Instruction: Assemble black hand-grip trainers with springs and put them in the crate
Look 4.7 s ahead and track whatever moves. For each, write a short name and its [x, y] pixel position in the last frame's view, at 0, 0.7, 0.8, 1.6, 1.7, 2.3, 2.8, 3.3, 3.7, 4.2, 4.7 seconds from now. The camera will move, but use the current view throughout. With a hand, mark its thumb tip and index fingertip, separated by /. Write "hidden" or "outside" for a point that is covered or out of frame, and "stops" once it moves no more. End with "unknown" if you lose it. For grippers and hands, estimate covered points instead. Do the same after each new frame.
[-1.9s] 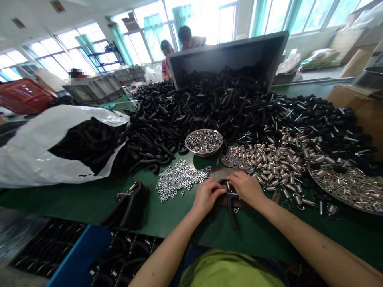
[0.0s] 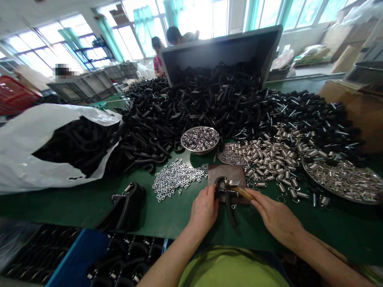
left hand: [215, 200]/[218, 187] [235, 207]/[233, 194] [234, 207]/[232, 194] [224, 156]/[223, 155] [224, 155]/[224, 155] [217, 176]/[213, 177] [222, 185]/[220, 186] [230, 187]/[227, 187] stops
right hand: [253, 203]/[244, 192] [256, 172]/[251, 172] [247, 163]/[244, 165] [242, 156]/[239, 156] [242, 156]/[238, 156] [230, 175]/[229, 176] [230, 174]/[228, 176] stops

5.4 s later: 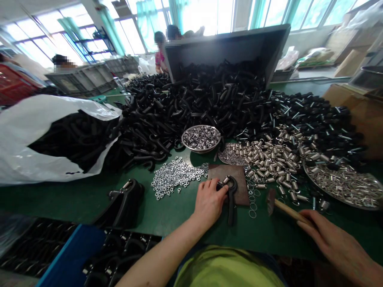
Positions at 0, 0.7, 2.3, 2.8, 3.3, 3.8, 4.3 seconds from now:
black hand-grip trainer: [227, 191] [226, 191] [133, 183] [113, 199] stops
wooden-handled hammer: [308, 223] [267, 198] hidden hidden [319, 228] stops
black slotted grip handle: hidden hidden hidden hidden [228, 138] [192, 164] [199, 181]
steel coil spring: hidden hidden hidden hidden hidden [263, 184] [246, 194]
left hand: [224, 194]/[228, 187] [219, 198]/[227, 187] [130, 185]/[128, 187] [186, 165]/[185, 160] [237, 143]/[236, 144] [202, 165]/[197, 167] [194, 186]/[200, 179]
right hand: [298, 220]/[298, 216] [250, 188]/[242, 176] unknown

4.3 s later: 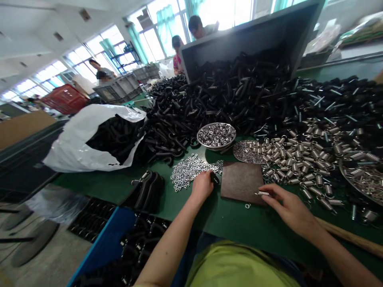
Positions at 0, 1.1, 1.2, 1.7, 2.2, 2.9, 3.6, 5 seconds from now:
black slotted grip handle: [214, 178] [220, 195] [220, 196] [235, 212] [241, 217] [244, 210] [229, 201] [230, 196]
steel coil spring: [263, 193] [237, 199] [238, 199] [246, 191] [251, 197] [251, 185] [237, 181] [225, 175]
left hand: [209, 182]/[214, 175] [236, 199]/[235, 196] [236, 200]/[235, 198] [248, 203]/[243, 203] [257, 219]/[248, 216] [246, 184]/[256, 200] [233, 182]/[240, 196] [227, 178]/[231, 185]
right hand: [264, 195]/[259, 191] [239, 201]/[240, 199] [239, 198]/[240, 197] [245, 193]/[243, 188] [256, 195]/[252, 191] [252, 193]/[251, 196] [256, 172]/[252, 176] [260, 177]/[255, 174]

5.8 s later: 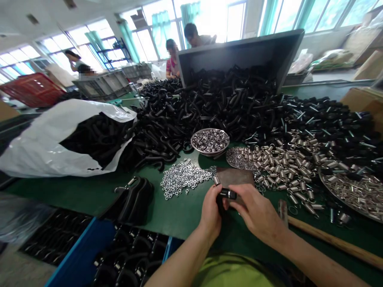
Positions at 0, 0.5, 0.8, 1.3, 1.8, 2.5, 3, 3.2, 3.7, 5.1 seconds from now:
black slotted grip handle: [222, 200] [227, 190] [231, 193] [232, 194] [232, 196] [234, 197] [225, 186] [222, 193] [226, 198] [229, 196]
steel coil spring: [216, 181] [232, 178] [237, 183] [238, 184] [238, 185] [239, 186] [235, 180] [231, 174] [228, 179] [237, 187]
black-knobbed adjustment screw: [230, 195] [234, 194] [235, 200] [235, 200] [235, 201] [238, 202] [231, 195] [228, 192] [221, 185] [232, 202]
left hand: [221, 186]/[224, 194] [239, 197]/[225, 184] [239, 204]/[231, 188] [239, 208]/[231, 188] [239, 207]/[232, 188] [241, 208]/[237, 185] [238, 191]/[229, 178] [222, 176]/[226, 180] [218, 180]/[227, 186] [237, 209]/[231, 187]
right hand: [234, 198]/[229, 189] [234, 185]/[234, 194] [241, 158]/[239, 160] [241, 163]/[236, 161] [234, 185]/[233, 190] [245, 168]/[243, 170] [248, 161]/[246, 162] [247, 166]/[247, 169] [236, 189]/[237, 188] [270, 204]/[264, 195]

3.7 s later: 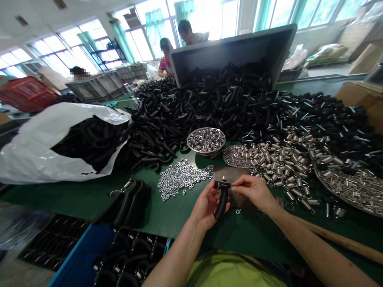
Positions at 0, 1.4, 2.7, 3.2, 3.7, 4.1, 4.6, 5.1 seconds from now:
black slotted grip handle: [222, 198] [226, 196] [225, 193] [240, 195] [242, 207] [241, 205] [246, 218] [237, 217]
steel coil spring: [224, 179] [234, 186] [233, 187] [245, 178] [245, 183] [237, 181] [239, 187] [231, 190]
black-knobbed adjustment screw: [217, 185] [230, 201] [230, 198] [252, 193] [252, 193] [253, 193] [259, 209] [245, 206]
black hooked grip handle: hidden hidden hidden hidden [162, 143] [186, 171] [224, 197] [217, 199]
left hand: [214, 180]/[224, 186] [234, 208]/[228, 187] [233, 203]/[223, 187] [233, 196]/[229, 182] [171, 142]/[165, 140] [196, 170]/[192, 168] [256, 225]/[242, 192] [239, 213]/[223, 179]
right hand: [232, 188]/[233, 187] [267, 202]/[261, 194] unknown

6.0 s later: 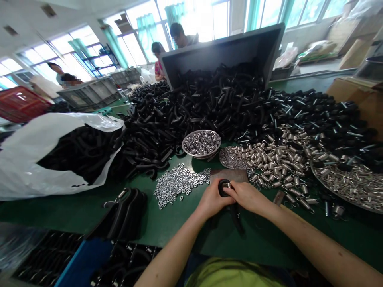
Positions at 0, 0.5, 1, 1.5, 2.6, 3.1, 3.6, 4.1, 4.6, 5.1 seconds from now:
wooden-handled hammer: [320, 235] [320, 235] [320, 235] [320, 235] hidden [322, 236] [279, 213] [286, 228] [290, 234] [338, 247]
black slotted grip handle: [235, 214] [234, 204] [234, 204] [234, 204] [233, 208] [233, 208] [233, 208] [233, 209] [234, 210] [212, 195]
black-knobbed adjustment screw: [239, 195] [238, 189] [238, 189] [238, 189] [238, 195] [241, 196] [241, 196] [231, 191] [222, 187] [213, 183]
black hooked grip handle: [221, 191] [218, 201] [218, 201] [218, 201] [220, 186] [219, 186] [219, 188] [218, 188] [219, 188] [229, 194]
left hand: [234, 200]/[227, 181] [223, 158]/[225, 158] [224, 155]/[226, 156] [225, 157]/[228, 156] [224, 190]/[224, 191] [224, 200]/[227, 190] [219, 204]/[227, 190] [218, 204]/[220, 190] [218, 203]/[223, 190] [230, 204]/[229, 195]
right hand: [226, 189]/[230, 192] [236, 155]/[234, 158] [239, 154]/[232, 151] [234, 181]/[232, 182] [238, 182]/[234, 182] [301, 228]/[308, 225] [254, 186]/[244, 177] [258, 207]/[245, 195] [261, 212]/[246, 197] [301, 228]/[295, 216]

